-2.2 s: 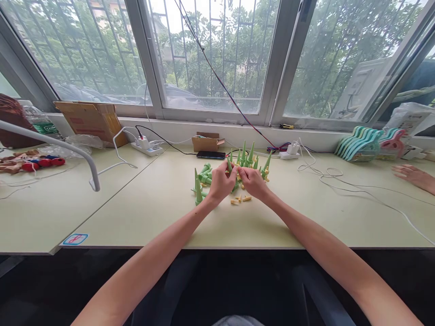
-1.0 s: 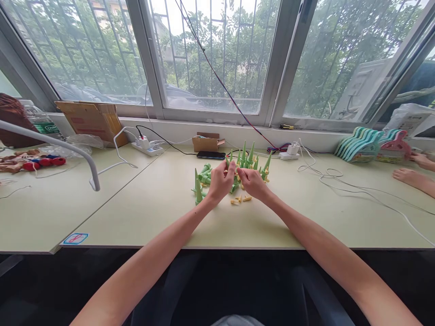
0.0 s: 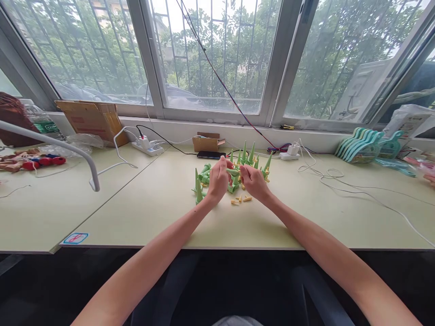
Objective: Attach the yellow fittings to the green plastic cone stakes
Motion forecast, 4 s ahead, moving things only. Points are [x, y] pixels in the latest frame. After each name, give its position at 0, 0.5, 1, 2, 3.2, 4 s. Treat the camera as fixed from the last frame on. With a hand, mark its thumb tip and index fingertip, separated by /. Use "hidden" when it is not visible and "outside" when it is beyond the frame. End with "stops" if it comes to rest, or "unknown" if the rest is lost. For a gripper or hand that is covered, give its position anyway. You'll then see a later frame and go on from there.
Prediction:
green plastic cone stake: [234, 179] [236, 176] [240, 178] [240, 173] [241, 168] [245, 172]
left hand: [226, 157]/[233, 168] [234, 162]/[234, 171] [239, 164]/[235, 169] [241, 164]/[234, 163] [238, 162]/[239, 180] [246, 170]/[239, 176]
right hand: [240, 166]/[245, 179] [244, 164]/[245, 177] [243, 163]/[247, 177] [245, 163]/[248, 177] [247, 163]/[249, 175] [249, 162]/[251, 174]

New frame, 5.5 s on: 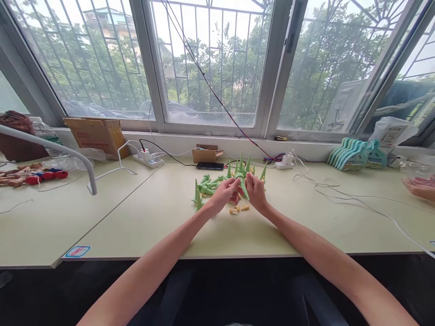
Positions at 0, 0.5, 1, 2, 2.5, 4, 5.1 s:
left hand: [242, 179]/[239, 187] [243, 183]/[239, 185] [243, 184]/[239, 188] [245, 183]/[240, 185] [244, 181]/[238, 186] [244, 179]/[242, 180] [242, 177]/[246, 181]

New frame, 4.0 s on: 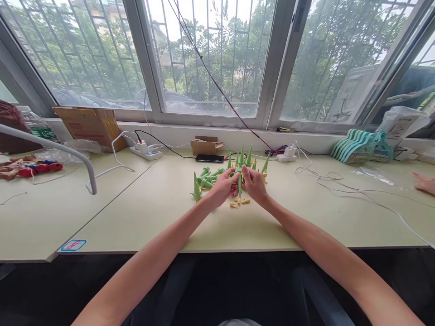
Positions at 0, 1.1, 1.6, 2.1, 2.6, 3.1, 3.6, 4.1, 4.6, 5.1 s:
green plastic cone stake: [240, 183] [237, 183] [237, 183] [237, 183] [234, 183] [234, 181] [234, 181] [232, 189] [235, 191] [233, 196]
left hand: [245, 172]/[242, 172] [242, 170]/[246, 174] [242, 170]/[249, 171] [242, 172]/[248, 173] [239, 168]/[247, 168] [239, 166]/[245, 171] [239, 169]/[233, 168] [236, 177]/[233, 175] [235, 184]/[233, 182] [235, 185]/[232, 183]
right hand: [242, 167]/[246, 182] [242, 168]/[247, 181] [242, 170]/[246, 181] [242, 170]/[246, 183] [242, 169]/[246, 181] [241, 169]/[244, 181] [241, 168]/[246, 179] [238, 184]/[243, 190] [240, 187]/[240, 191] [241, 189]/[242, 192]

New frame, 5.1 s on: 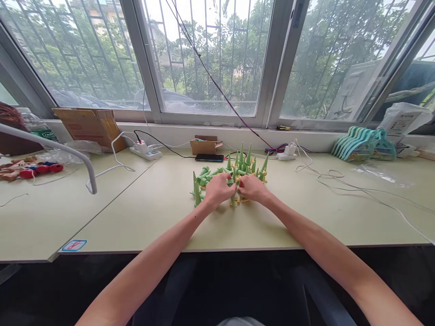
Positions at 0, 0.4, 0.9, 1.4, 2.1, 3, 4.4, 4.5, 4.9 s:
green plastic cone stake: [232, 195] [231, 197] [231, 197] [231, 197] [231, 197] [229, 196] [217, 171] stops
small yellow fitting: [238, 182] [238, 181] [240, 180] [239, 179] [240, 180] [239, 180] [236, 168] stops
left hand: [234, 185]/[232, 182] [236, 185]/[232, 183] [238, 181]/[231, 183] [238, 179]/[232, 182] [238, 180]/[232, 182] [234, 182]/[231, 185] [227, 164]/[223, 176] stops
right hand: [241, 188]/[242, 191] [242, 188]/[241, 191] [243, 186]/[239, 186] [244, 186]/[242, 188] [245, 187]/[245, 189] [240, 189]/[244, 194] [237, 169]/[237, 170] [237, 169]/[236, 170] [235, 171]/[233, 172]

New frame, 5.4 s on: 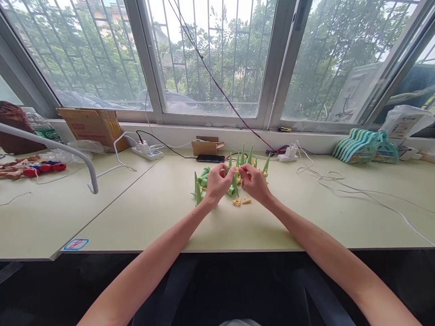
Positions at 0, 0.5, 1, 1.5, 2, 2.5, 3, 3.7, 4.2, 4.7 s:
green plastic cone stake: [225, 172] [233, 173] [233, 173] [233, 174] [235, 176] [235, 176] [234, 175] [234, 175] [233, 173] [232, 173]
left hand: [235, 168]/[230, 175] [242, 178]/[235, 171] [241, 178]/[234, 173] [241, 179]/[235, 174] [242, 180]/[236, 173] [241, 180]/[236, 172] [242, 180]/[236, 174] [242, 180]/[236, 173] [240, 179]/[234, 173] [239, 177]/[233, 172]
right hand: [239, 169]/[239, 176] [241, 166]/[246, 177] [241, 167]/[243, 176] [242, 165]/[248, 179] [243, 164]/[252, 180] [245, 163]/[250, 180] [243, 165]/[251, 179] [243, 165]/[249, 179] [241, 167]/[248, 177] [240, 168]/[243, 174]

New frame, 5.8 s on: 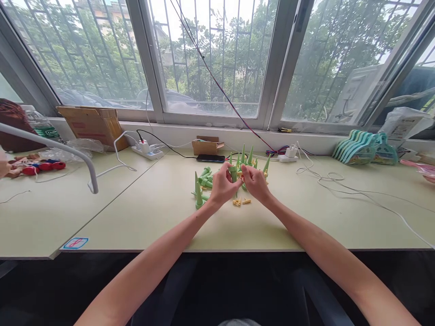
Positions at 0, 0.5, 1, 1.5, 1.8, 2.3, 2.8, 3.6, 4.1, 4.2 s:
green plastic cone stake: [234, 175] [234, 176] [233, 174] [233, 174] [233, 174] [234, 176] [236, 176] [240, 173] stops
left hand: [241, 179]/[235, 172] [241, 180]/[235, 174] [240, 178]/[234, 173] [240, 179]/[235, 171] [240, 179]/[235, 172] [241, 180]/[237, 170] [243, 179]/[239, 170] [235, 162]/[232, 171] stops
right hand: [242, 166]/[246, 179] [241, 167]/[249, 180] [241, 169]/[244, 177] [241, 167]/[246, 178] [241, 168]/[248, 179] [242, 166]/[251, 180] [242, 165]/[251, 181] [243, 168]/[245, 173] [238, 174]/[243, 171] [238, 175]/[243, 173]

